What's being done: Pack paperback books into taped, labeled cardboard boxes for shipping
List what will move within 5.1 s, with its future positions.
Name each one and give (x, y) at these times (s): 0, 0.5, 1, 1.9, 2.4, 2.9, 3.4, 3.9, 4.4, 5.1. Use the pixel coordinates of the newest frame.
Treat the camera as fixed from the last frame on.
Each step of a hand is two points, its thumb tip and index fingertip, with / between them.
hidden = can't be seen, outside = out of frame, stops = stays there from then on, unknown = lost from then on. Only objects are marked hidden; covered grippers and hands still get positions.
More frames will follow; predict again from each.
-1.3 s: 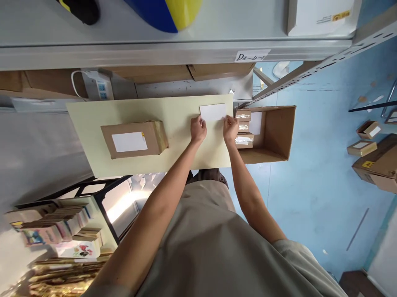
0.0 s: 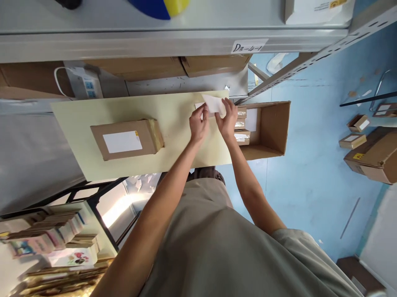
white shipping label with yellow corner mark: (214, 104) (232, 102) (239, 119) (172, 160) (132, 167) (10, 197) outside outside outside (56, 182)
left hand: (208, 105)/(212, 105) (220, 118)/(223, 105) (218, 123)/(219, 116) (168, 183)/(171, 182) (136, 189)/(142, 187) (55, 200)/(67, 197) outside/(9, 210) (53, 168)/(51, 169) unknown
right hand: (215, 108)/(219, 98) (240, 98)/(236, 104) (254, 116)/(248, 127) (197, 138)/(205, 150) (153, 143)/(174, 154) (54, 206)/(51, 203) (16, 204)/(12, 208) (2, 197)/(21, 197) (14, 200)/(51, 195) (70, 193)/(89, 187)

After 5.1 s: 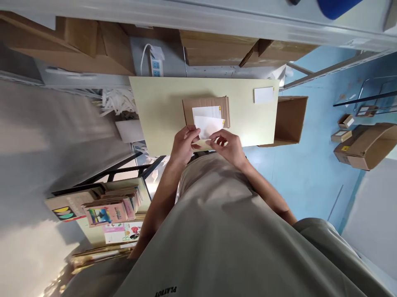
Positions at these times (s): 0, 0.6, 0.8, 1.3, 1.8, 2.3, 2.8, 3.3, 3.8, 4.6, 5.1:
white shipping label with yellow corner mark: (209, 126) (207, 126) (206, 126) (208, 116) (206, 115) (206, 115) (203, 115) (200, 114) (201, 115) (210, 119) hidden
small taped cardboard parcel: (206, 112) (206, 112) (206, 112) (206, 112) (206, 112) (206, 112) (206, 112) (206, 112) (206, 112) (209, 118) (212, 129)
left hand: (203, 129)/(196, 130) (195, 127)/(191, 130) (195, 126)/(190, 130) (194, 117)/(193, 119) (193, 116)/(193, 120) (192, 117)/(193, 119) (193, 116)/(194, 119) (192, 117)/(193, 118) (192, 117)/(192, 118) (193, 138)/(192, 132) (198, 128)/(194, 133)
right hand: (208, 139)/(211, 139) (220, 129)/(222, 135) (219, 127)/(223, 133) (218, 113)/(223, 122) (219, 116)/(219, 120) (217, 115)/(219, 118) (200, 108)/(205, 112) (191, 115)/(201, 115) (192, 106)/(199, 116) (227, 131)/(228, 128) (229, 124)/(231, 132)

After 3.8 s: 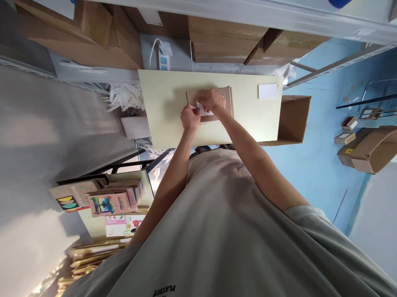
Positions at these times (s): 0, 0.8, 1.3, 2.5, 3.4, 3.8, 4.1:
white shipping label with yellow corner mark: (206, 108) (215, 112) hidden hidden hidden hidden hidden
small taped cardboard parcel: (210, 105) (214, 112) (216, 124) (267, 124) (282, 115) (271, 104) (271, 104)
left hand: (197, 110)/(197, 111) (197, 131)/(197, 126) (202, 120)/(198, 125) (284, 127)/(278, 121) (296, 121)/(291, 117) (293, 119)/(291, 113) (272, 141)/(262, 135)
right hand: (198, 98)/(204, 109) (231, 125)/(232, 122) (234, 117)/(235, 126) (312, 125)/(299, 124) (322, 116)/(315, 115) (357, 105)/(344, 99) (338, 113)/(325, 107)

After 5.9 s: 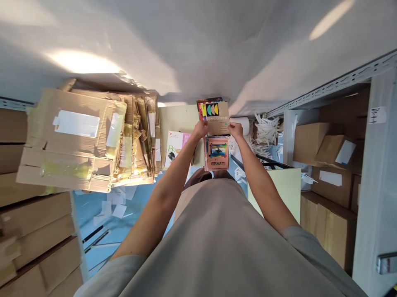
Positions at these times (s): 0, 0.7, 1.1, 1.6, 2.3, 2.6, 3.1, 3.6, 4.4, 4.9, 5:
tan paperback with green and yellow logo: (216, 118) (251, 123) (277, 206) (302, 245) (319, 252) (314, 249) (317, 255) (313, 262) (323, 269) (322, 275) (320, 273)
left hand: (211, 126)/(212, 124) (239, 133)/(236, 129) (266, 207)/(263, 195) (296, 249)/(287, 234) (320, 256)/(311, 235) (317, 256)/(304, 236) (314, 264)/(314, 242) (312, 263)/(303, 247) (322, 268)/(318, 247) (335, 275)/(306, 257) (333, 274)/(303, 255)
right hand: (227, 126)/(226, 126) (263, 141)/(259, 136) (284, 219)/(280, 207) (307, 261)/(301, 242) (326, 267)/(313, 249) (321, 262)/(308, 244) (321, 268)/(308, 252) (323, 281)/(311, 261) (329, 288)/(328, 273) (333, 290)/(311, 278) (331, 288)/(309, 276)

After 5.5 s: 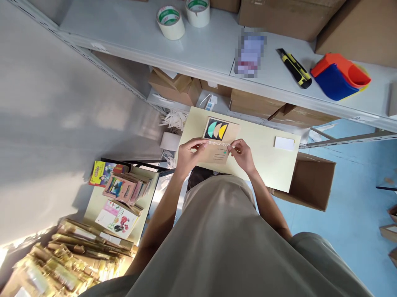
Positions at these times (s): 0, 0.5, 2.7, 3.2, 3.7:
tan paperback with green and yellow logo: (219, 140) (209, 136) hidden (200, 125) (200, 125)
white foam wrapping sheet: hidden hidden (191, 144) (172, 137) (154, 130)
left hand: (208, 143)/(209, 141) (201, 137)/(197, 134) (190, 153)/(190, 153) unknown
right hand: (229, 144)/(233, 148) (218, 138)/(224, 140) (193, 145)/(195, 142) (178, 135)/(178, 136) (163, 126)/(165, 123)

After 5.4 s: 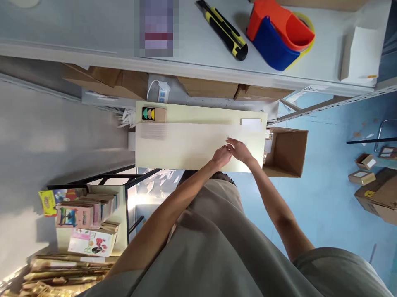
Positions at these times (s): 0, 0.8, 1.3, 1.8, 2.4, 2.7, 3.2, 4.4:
tan paperback with green and yellow logo: (154, 121) (154, 121) (154, 121) (154, 122) (154, 108) (207, 148) (215, 141) (213, 141)
white foam wrapping sheet: (195, 145) (189, 146) (184, 138) (187, 141) (187, 141) (187, 141) (187, 141) (183, 142)
left hand: (231, 154)/(233, 152) (182, 153)/(178, 141) (149, 132)/(148, 124) (150, 118)/(144, 120) (148, 106)/(144, 106) (203, 139)/(198, 143) (208, 138)/(206, 139) (210, 141)/(209, 142)
right hand: (228, 145)/(223, 143) (211, 150)/(210, 148) (165, 142)/(165, 148) (165, 142)/(167, 149) (167, 137)/(167, 145) (221, 142)/(216, 144) (224, 139)/(222, 137) (217, 150)/(214, 151)

